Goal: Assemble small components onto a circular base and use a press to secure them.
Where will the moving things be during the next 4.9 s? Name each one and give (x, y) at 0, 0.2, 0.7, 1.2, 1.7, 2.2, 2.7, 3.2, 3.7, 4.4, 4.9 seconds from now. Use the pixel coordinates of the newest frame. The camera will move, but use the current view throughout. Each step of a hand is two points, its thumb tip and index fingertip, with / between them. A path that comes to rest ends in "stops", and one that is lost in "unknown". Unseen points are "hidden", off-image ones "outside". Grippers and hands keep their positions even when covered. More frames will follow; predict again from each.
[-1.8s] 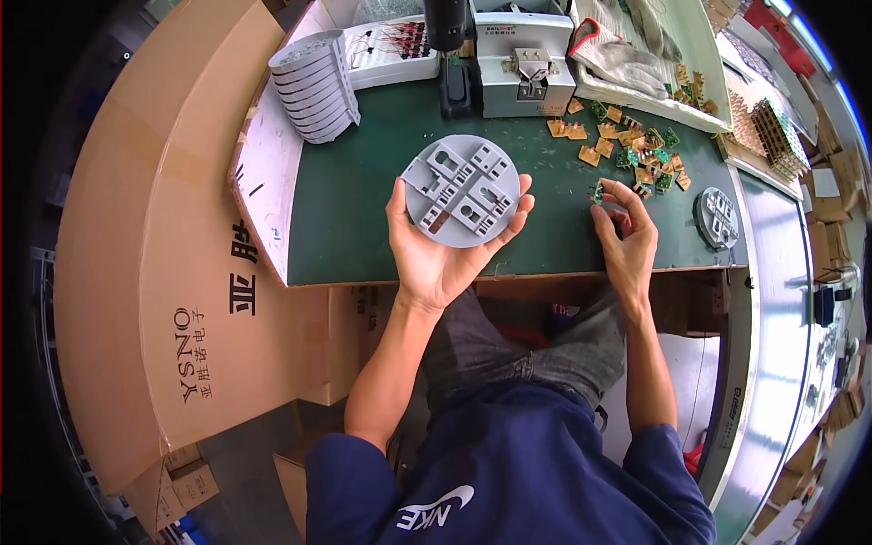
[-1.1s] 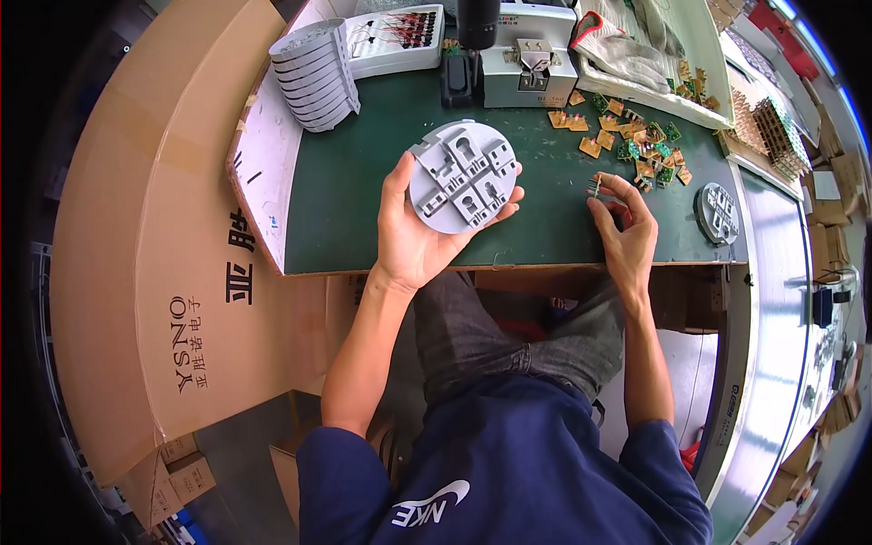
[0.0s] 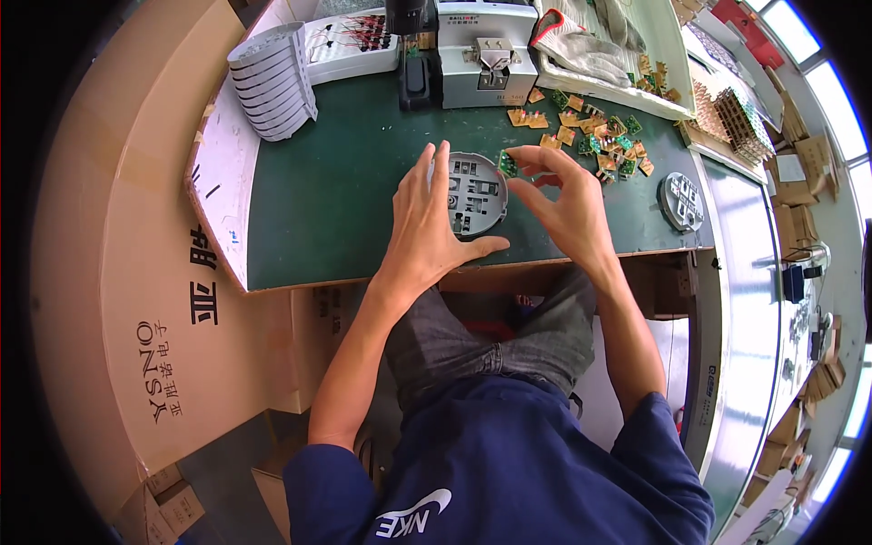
small green and tan circuit board: (507, 165) (481, 159) (465, 153) (478, 173) (492, 169) (473, 152) (461, 166) stops
black hanging electric screwdriver: (407, 11) (407, 11) (407, 11) (407, 11) (407, 11) (407, 11) (407, 11) (407, 11) outside (525, 6) (509, 34)
left hand: (494, 234)/(438, 142) (494, 238)/(433, 146) (474, 207)/(431, 148) (463, 182)/(459, 166) (463, 192)/(459, 173) (487, 215)/(435, 144) (498, 231)/(443, 159) (494, 228)/(452, 166) stops
right hand: (513, 182)/(513, 150) (490, 177)/(488, 148) (481, 167)/(472, 140) (489, 191)/(475, 163) (494, 192)/(481, 160) (492, 165)/(479, 136) (486, 178)/(469, 153) (493, 150)/(481, 118) outside outside (453, 42)/(460, 20)

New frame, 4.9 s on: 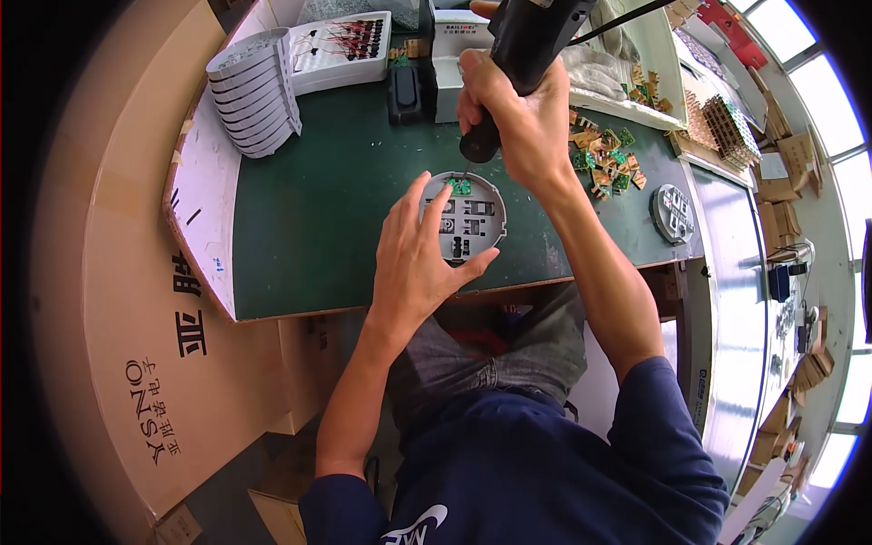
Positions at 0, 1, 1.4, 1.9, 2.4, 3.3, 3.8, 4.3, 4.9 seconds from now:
round gray plastic base: (459, 219) (460, 222) (478, 314) (736, 215) (695, 209) (759, 341) stops
round gray plastic base: (672, 214) (672, 214) (672, 214) (672, 214) (667, 208) (749, 343) stops
round gray plastic base: (247, 54) (247, 54) (247, 54) (247, 54) (243, 51) (452, 198) (453, 201) (361, 196) (377, 199)
small green and tan circuit board: hidden hidden hidden hidden hidden hidden (597, 195) (578, 182) (551, 186)
black hanging electric screwdriver: (525, 52) (490, 30) outside stops
right hand: (460, 57)/(466, 31) (418, 71)/(429, 39) (516, 162)/(484, 135) (658, 213)/(692, 152) (647, 222)/(673, 177) (602, 192)/(608, 179) (597, 207)/(602, 188) (573, 192)/(577, 167) (551, 199)/(556, 176)

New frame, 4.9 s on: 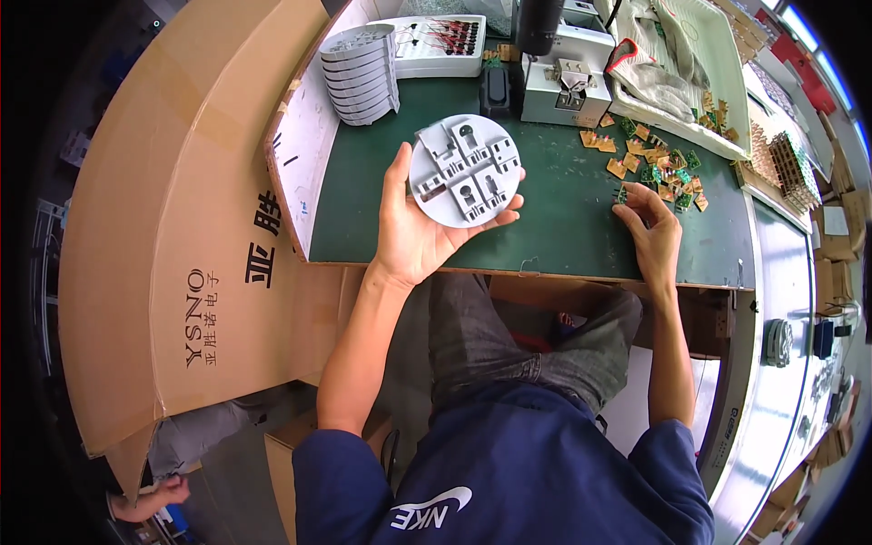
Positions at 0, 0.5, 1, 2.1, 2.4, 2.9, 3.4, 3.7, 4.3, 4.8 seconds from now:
round gray plastic base: (465, 170) (464, 173) (487, 224) hidden hidden hidden hidden hidden hidden hidden
round gray plastic base: (357, 41) (357, 41) (357, 41) (357, 41) (357, 41) (361, 27) (463, 149) (484, 160) (485, 159) (534, 213)
small green and tan circuit board: (620, 195) (619, 196) (623, 197) (635, 190) (627, 191) (630, 189) (625, 192) (633, 190) (632, 188) (587, 185)
left hand: (398, 139)/(487, 139) (399, 142)/(499, 148) (432, 186)/(522, 203) (524, 354)/(536, 346) (402, 39)/(337, 3) (397, 48)/outside (384, 129)/(487, 114) (419, 128)/(499, 128) (431, 118)/(511, 133) (546, 255)/(527, 160)
right hand: (618, 208)/(625, 187) (617, 207)/(624, 186) (618, 208)/(626, 187) (629, 198)/(633, 179) (624, 203)/(630, 184) (625, 202)/(631, 184) (623, 205)/(629, 185) (626, 203)/(634, 181) (625, 200)/(634, 177) (583, 202)/(587, 173)

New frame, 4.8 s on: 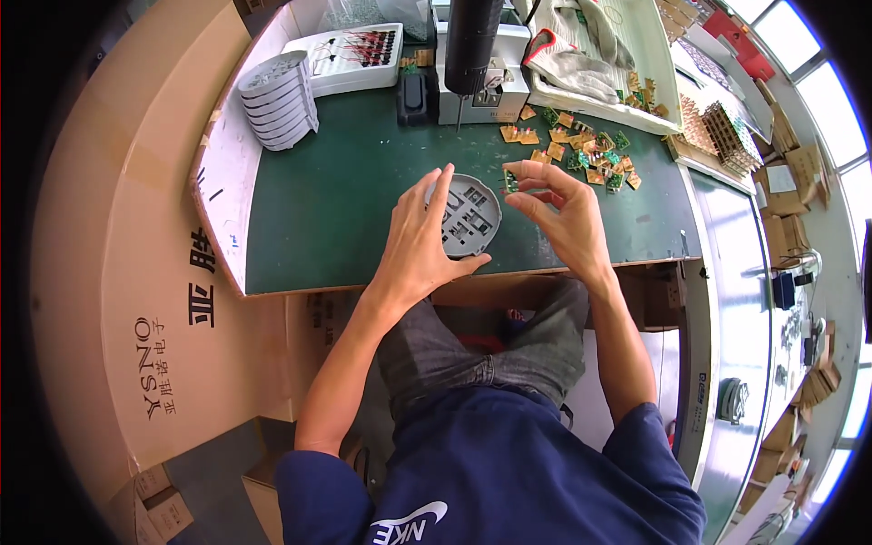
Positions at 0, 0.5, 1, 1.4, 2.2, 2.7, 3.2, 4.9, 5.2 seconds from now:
small green and tan circuit board: (511, 181) (496, 184) (501, 202) (486, 215) (465, 186) stops
black hanging electric screwdriver: (471, 34) (471, 34) (471, 34) (471, 34) (471, 34) (469, 27) (467, 20) (502, 68) (489, 72)
left hand: (478, 257)/(447, 165) (484, 266)/(429, 164) (479, 219)/(477, 194) (471, 222)/(469, 196) (489, 246)/(435, 181) (490, 245)/(449, 180) (493, 250)/(453, 191) unknown
right hand: (508, 199)/(510, 169) (495, 203)/(493, 176) (500, 219)/(487, 187) (489, 228)/(476, 203) (475, 197)/(473, 172) (482, 206)/(477, 181) outside (463, 68)/(464, 42) (438, 94)/(447, 74)

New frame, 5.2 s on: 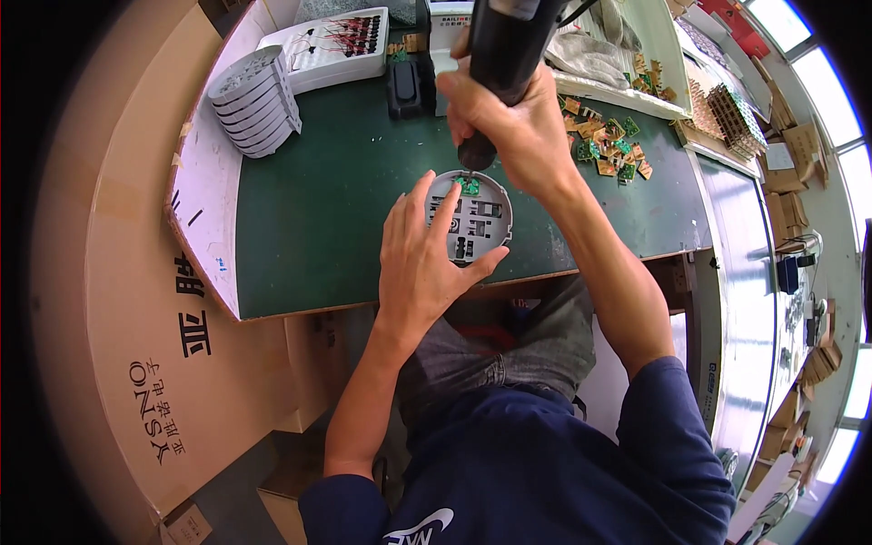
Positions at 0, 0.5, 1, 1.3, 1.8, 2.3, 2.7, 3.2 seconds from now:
round gray plastic base: hidden (467, 216) (430, 185) (575, 177) (638, 190) (670, 199) stops
round gray plastic base: (245, 72) (245, 72) (245, 72) (245, 72) (259, 65) (252, 114) (374, 185) (405, 200)
small green and tan circuit board: (467, 187) (467, 187) (435, 133) hidden hidden hidden hidden hidden
black hanging electric screwdriver: (505, 57) (490, 45) outside stops
right hand: (438, 84)/(446, 59) (430, 79)/(440, 52) (526, 105)/(500, 88) (597, 160)/(555, 128) (620, 183)/(639, 142) (555, 165)/(558, 148) (556, 182)/(545, 153) (561, 191)/(544, 160)

